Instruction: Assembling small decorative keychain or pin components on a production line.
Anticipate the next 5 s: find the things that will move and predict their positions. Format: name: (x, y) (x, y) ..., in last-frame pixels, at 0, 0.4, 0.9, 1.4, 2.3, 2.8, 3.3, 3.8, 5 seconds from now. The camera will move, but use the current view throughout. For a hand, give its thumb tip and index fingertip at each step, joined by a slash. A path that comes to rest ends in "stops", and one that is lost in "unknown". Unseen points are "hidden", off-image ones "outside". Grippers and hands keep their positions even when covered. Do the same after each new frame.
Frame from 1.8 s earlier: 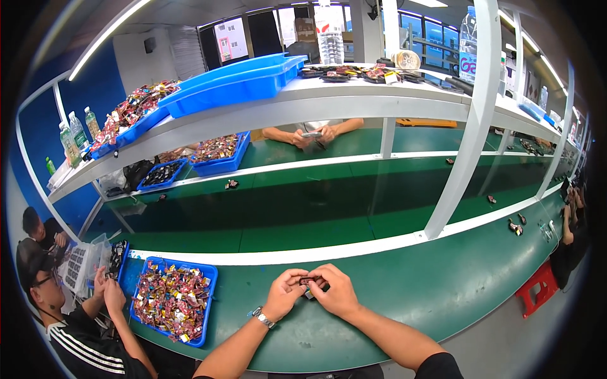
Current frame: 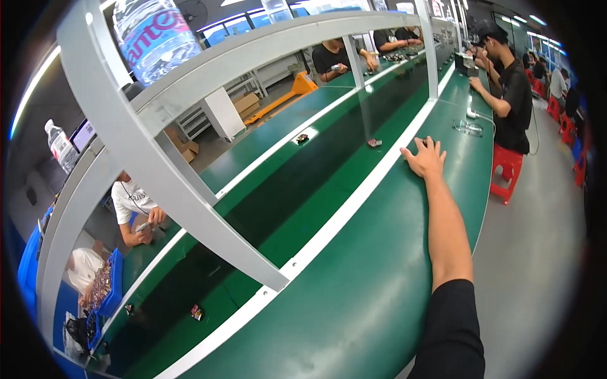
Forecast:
black shell with red circuit board and battery: hidden (401, 173) (234, 371) outside stops
left hand: outside outside outside (194, 373)/(194, 368) (191, 378)/(192, 369) outside/(184, 370) (180, 377)/(174, 362) (196, 378)/(194, 371) outside/(186, 367)
right hand: (404, 148)/(419, 140) (393, 187)/(402, 177) outside/(255, 372) outside/(208, 374) outside outside/(190, 372) outside/(184, 377) outside outside

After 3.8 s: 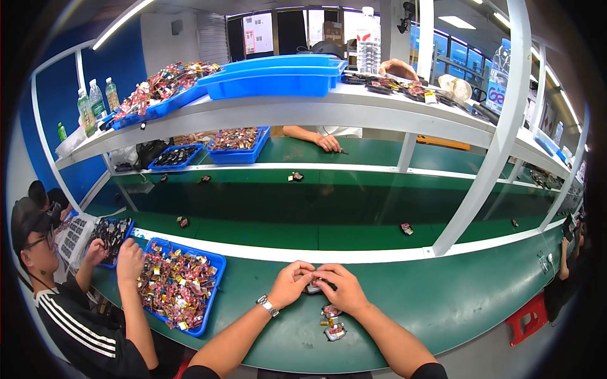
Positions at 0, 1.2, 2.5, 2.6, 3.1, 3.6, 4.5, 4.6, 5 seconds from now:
left hand: (311, 276)/(312, 269) (307, 275)/(313, 262) (312, 282)/(319, 278) stops
right hand: (319, 284)/(315, 272) (318, 287)/(314, 278) (324, 280)/(322, 278) stops

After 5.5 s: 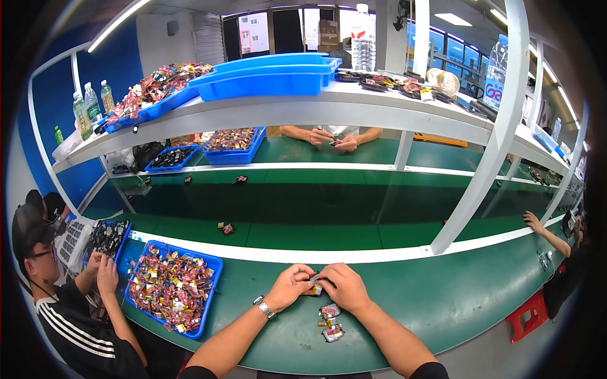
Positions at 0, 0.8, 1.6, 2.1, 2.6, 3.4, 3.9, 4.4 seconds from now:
right hand: (322, 281)/(322, 277) (321, 288)/(318, 282) (326, 294)/(323, 287) (323, 290)/(320, 285) stops

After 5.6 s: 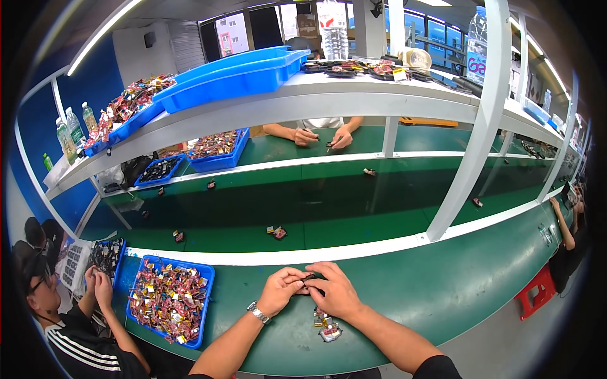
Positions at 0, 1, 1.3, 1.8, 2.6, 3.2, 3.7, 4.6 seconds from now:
black shell with red circuit board and battery: (311, 280) (309, 285) (306, 286) (297, 284) (302, 286) (354, 233) (401, 223) (401, 223)
black shell with red circuit board and battery: (278, 232) (278, 232) (278, 232) (278, 232) (278, 232) (278, 232) (305, 243) (288, 296)
right hand: (312, 290)/(308, 283) (310, 291)/(306, 283) (313, 286)/(308, 278) (316, 285)/(311, 280) (313, 281)/(315, 274) (366, 219)/(372, 218) (325, 239)/(336, 221) (314, 290)/(308, 281)

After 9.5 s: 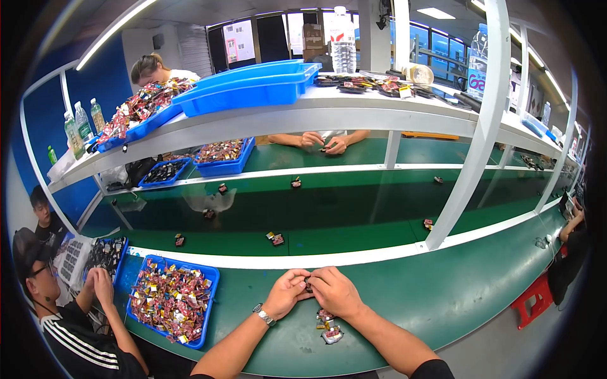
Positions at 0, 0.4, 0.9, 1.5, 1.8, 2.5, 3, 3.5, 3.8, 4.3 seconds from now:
black shell with red circuit board and battery: (309, 284) (308, 285) (307, 284) (308, 284) (310, 279) (356, 233) stops
black shell with red circuit board and battery: (276, 239) (276, 239) (276, 239) (276, 239) (276, 239) (281, 241) (308, 269) (288, 285) (277, 282) (284, 280)
left hand: (303, 282)/(308, 275) (302, 282)/(307, 275) (303, 282)/(307, 275) (303, 281)/(306, 273) (303, 280)/(306, 265) outside (286, 263)/(292, 263) (298, 278)/(306, 270) (303, 279)/(310, 271) (305, 287)/(311, 273)
right hand: (314, 288)/(312, 281) (314, 287)/(312, 282) (315, 286)/(312, 281) (309, 286)/(309, 279) (307, 284)/(309, 271) (296, 246)/(309, 231) (311, 274)/(312, 250) (310, 286)/(307, 276) (312, 284)/(312, 278) (313, 287)/(311, 282)

